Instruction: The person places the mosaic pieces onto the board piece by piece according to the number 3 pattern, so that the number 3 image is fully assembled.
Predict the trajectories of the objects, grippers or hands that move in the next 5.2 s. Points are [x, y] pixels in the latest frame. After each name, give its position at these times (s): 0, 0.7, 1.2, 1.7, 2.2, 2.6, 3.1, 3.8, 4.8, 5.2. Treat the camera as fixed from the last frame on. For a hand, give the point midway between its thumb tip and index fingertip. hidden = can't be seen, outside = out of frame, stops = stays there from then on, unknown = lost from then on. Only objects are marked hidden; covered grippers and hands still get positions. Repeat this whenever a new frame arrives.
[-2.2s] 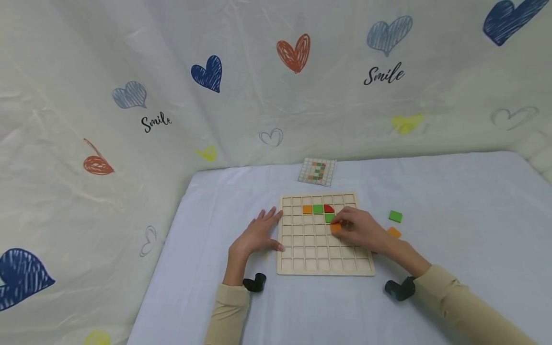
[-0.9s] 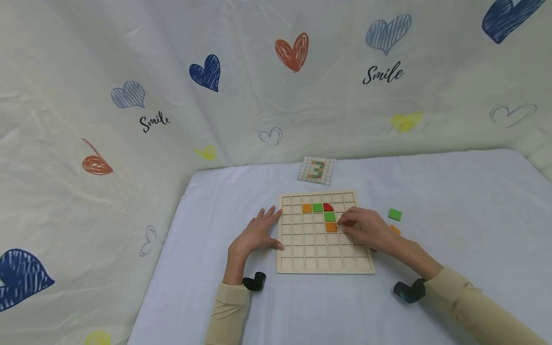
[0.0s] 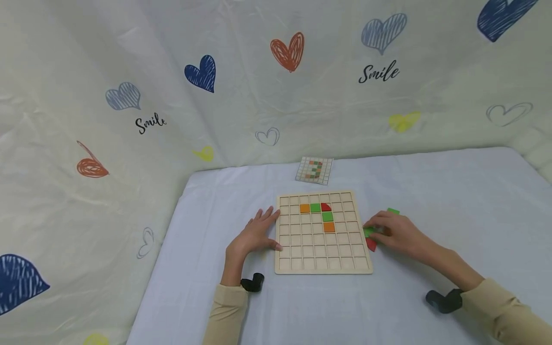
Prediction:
green square tile: [369, 232] [369, 231] [369, 231] [369, 231] [369, 228] [367, 226] [354, 225] [332, 223] [320, 227] [317, 227]
right hand: [376, 234] [376, 234] [377, 232] [377, 233] [377, 227] [375, 225] [362, 224] [344, 225] [328, 227] [326, 228]

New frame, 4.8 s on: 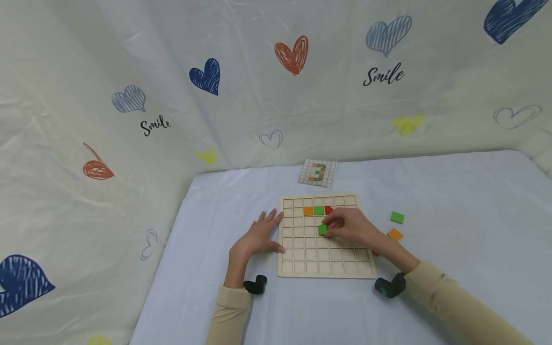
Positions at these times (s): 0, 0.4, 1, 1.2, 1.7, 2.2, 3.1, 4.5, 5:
green square tile: hidden hidden hidden hidden hidden hidden [387, 242] [375, 236] [362, 237]
right hand: [332, 230] [330, 231] [330, 232] [332, 231] [347, 231] [371, 232] [392, 246] [386, 239] [372, 238]

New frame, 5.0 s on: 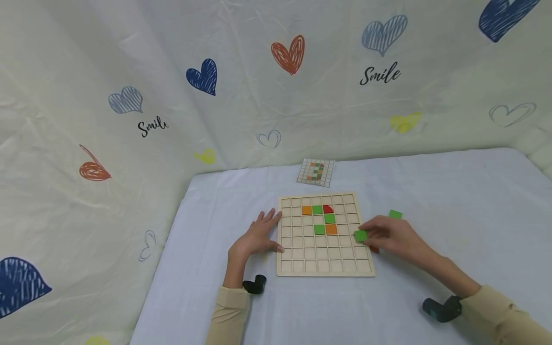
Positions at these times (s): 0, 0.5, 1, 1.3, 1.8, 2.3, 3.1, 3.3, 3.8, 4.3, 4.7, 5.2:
green square tile: [361, 236] [346, 238] [336, 240] stops
red quarter-circle tile: [374, 249] [374, 249] [374, 249] [374, 249] [374, 249] [374, 249] [374, 249] [374, 249] [374, 247] [375, 246] [374, 244] [369, 237]
right hand: [371, 237] [355, 241] [346, 242] [343, 242] [342, 242] [343, 242] [369, 239] [376, 240] [380, 247] [382, 249] [382, 248] [376, 240]

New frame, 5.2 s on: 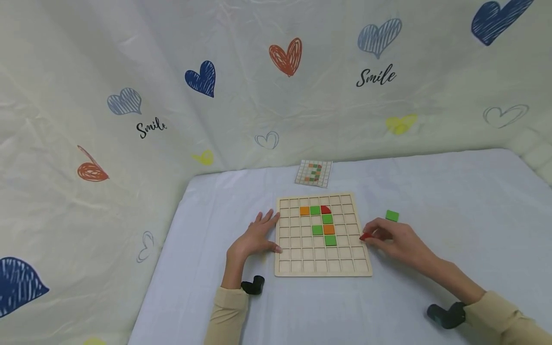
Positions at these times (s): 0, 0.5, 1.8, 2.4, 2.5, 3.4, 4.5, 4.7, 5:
red quarter-circle tile: [366, 237] [346, 245] [331, 252] stops
green square tile: [392, 216] [392, 216] [392, 216] [392, 216] [392, 216] [392, 216] [390, 217] [384, 219] [372, 216]
right hand: [373, 240] [353, 246] [340, 254] [348, 251] [351, 250] [392, 229] [399, 216] [394, 215] [383, 216]

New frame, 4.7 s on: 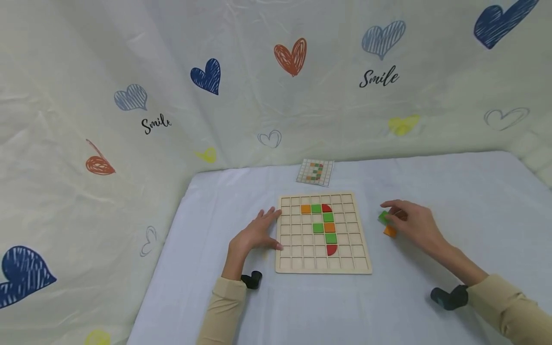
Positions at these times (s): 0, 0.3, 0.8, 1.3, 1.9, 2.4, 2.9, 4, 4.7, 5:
green square tile: [385, 218] [372, 215] [350, 222] [340, 232] [324, 248] [320, 250] stops
right hand: [394, 214] [383, 216] [362, 223] [351, 234] [335, 249] [329, 251] [332, 249] [374, 240] [395, 233] [396, 233]

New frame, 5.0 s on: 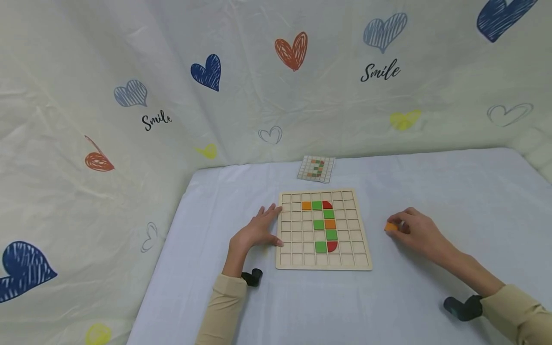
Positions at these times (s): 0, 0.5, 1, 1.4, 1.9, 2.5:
orange square tile: [391, 227] [384, 233] [370, 233] [355, 234] [328, 240] [307, 246]
right hand: [397, 230] [392, 228] [379, 235] [365, 236] [338, 242] [318, 248]

